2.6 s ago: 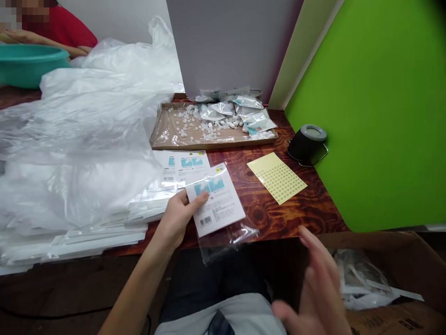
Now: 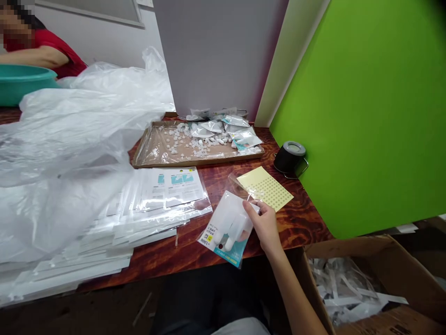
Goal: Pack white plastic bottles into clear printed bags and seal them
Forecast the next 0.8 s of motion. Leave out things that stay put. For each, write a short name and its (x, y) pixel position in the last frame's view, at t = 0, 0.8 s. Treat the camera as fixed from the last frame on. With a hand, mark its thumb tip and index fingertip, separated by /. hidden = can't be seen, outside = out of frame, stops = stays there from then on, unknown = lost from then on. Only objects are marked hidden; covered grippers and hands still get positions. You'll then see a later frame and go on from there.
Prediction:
clear printed bag with white bottles: (228, 227) (224, 236)
right hand: (243, 202)/(245, 209) (240, 212)/(241, 215)

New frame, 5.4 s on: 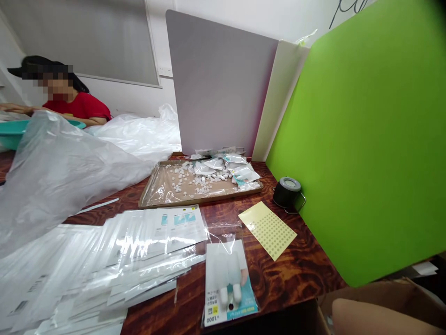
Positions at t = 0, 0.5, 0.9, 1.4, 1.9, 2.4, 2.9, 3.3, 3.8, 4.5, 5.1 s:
clear printed bag with white bottles: (227, 281) (227, 281) (227, 283) (229, 281) (229, 289) (227, 281) (226, 289) (235, 233) (233, 265) stops

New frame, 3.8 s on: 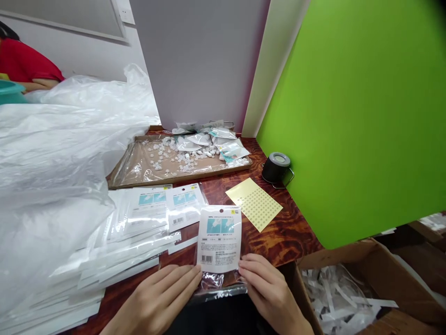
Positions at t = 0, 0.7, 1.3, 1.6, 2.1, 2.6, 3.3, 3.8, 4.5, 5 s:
clear printed bag with white bottles: (220, 239) (221, 240) (220, 239) (221, 241) (225, 239) (227, 241) stops
left hand: (180, 293)/(207, 280) (201, 264)/(198, 268) (199, 263)/(201, 265) (185, 249)/(189, 253) (202, 244)/(202, 256) (201, 242)/(203, 253) (201, 248)/(203, 261) stops
right hand: (247, 281)/(234, 272) (245, 256)/(243, 264) (203, 257)/(200, 263) (201, 254)/(200, 260) (204, 250)/(204, 256) (205, 249)/(203, 255) (207, 253)/(208, 258) (205, 255)/(205, 261) (207, 252)/(208, 249) (204, 253)/(206, 251)

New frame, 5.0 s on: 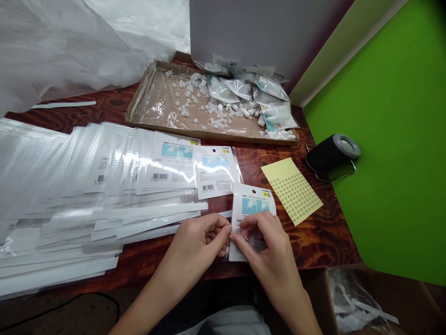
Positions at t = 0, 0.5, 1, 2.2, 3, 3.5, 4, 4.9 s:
clear printed bag with white bottles: (252, 222) (249, 217) (255, 217) (254, 224) (247, 253) (249, 235) (249, 224) (250, 234)
left hand: (233, 227)/(232, 238) (230, 223)/(227, 234) (233, 224)/(227, 234) (229, 231)/(225, 237) (200, 219)/(195, 205) (267, 200)/(251, 192) (265, 206)/(261, 190) (269, 210)/(269, 197)
right hand: (236, 233)/(240, 233) (279, 237)/(277, 224) (289, 244)/(282, 244) (289, 254)/(292, 247) (292, 238)/(283, 234) (289, 250)/(286, 251) (288, 281)/(286, 289) (282, 282)/(282, 294)

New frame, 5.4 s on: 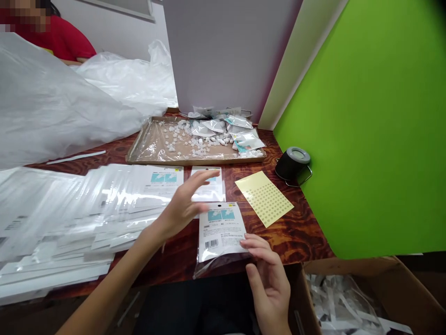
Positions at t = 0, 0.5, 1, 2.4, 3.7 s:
clear printed bag with white bottles: (222, 232) (221, 226) (204, 256) (215, 252) (219, 226)
left hand: (213, 211)/(221, 175) (190, 233)/(196, 239) (184, 216)/(178, 215) (190, 216)/(182, 214) (192, 256)/(207, 248)
right hand: (253, 264)/(252, 256) (255, 255)/(257, 223) (256, 229)/(252, 229) (245, 215)/(241, 218) (247, 258)/(238, 258)

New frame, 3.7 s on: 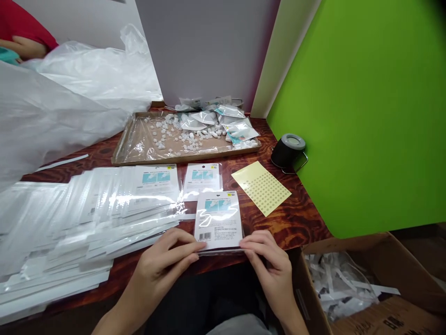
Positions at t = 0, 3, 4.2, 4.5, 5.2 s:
left hand: (193, 254)/(208, 244) (196, 245)/(189, 255) (196, 242)/(193, 256) (197, 243)/(194, 253) (211, 230)/(211, 238)
right hand: (248, 249)/(239, 250) (245, 234)/(245, 241) (247, 230)/(250, 233) (211, 247)/(207, 220) (223, 245)/(213, 218)

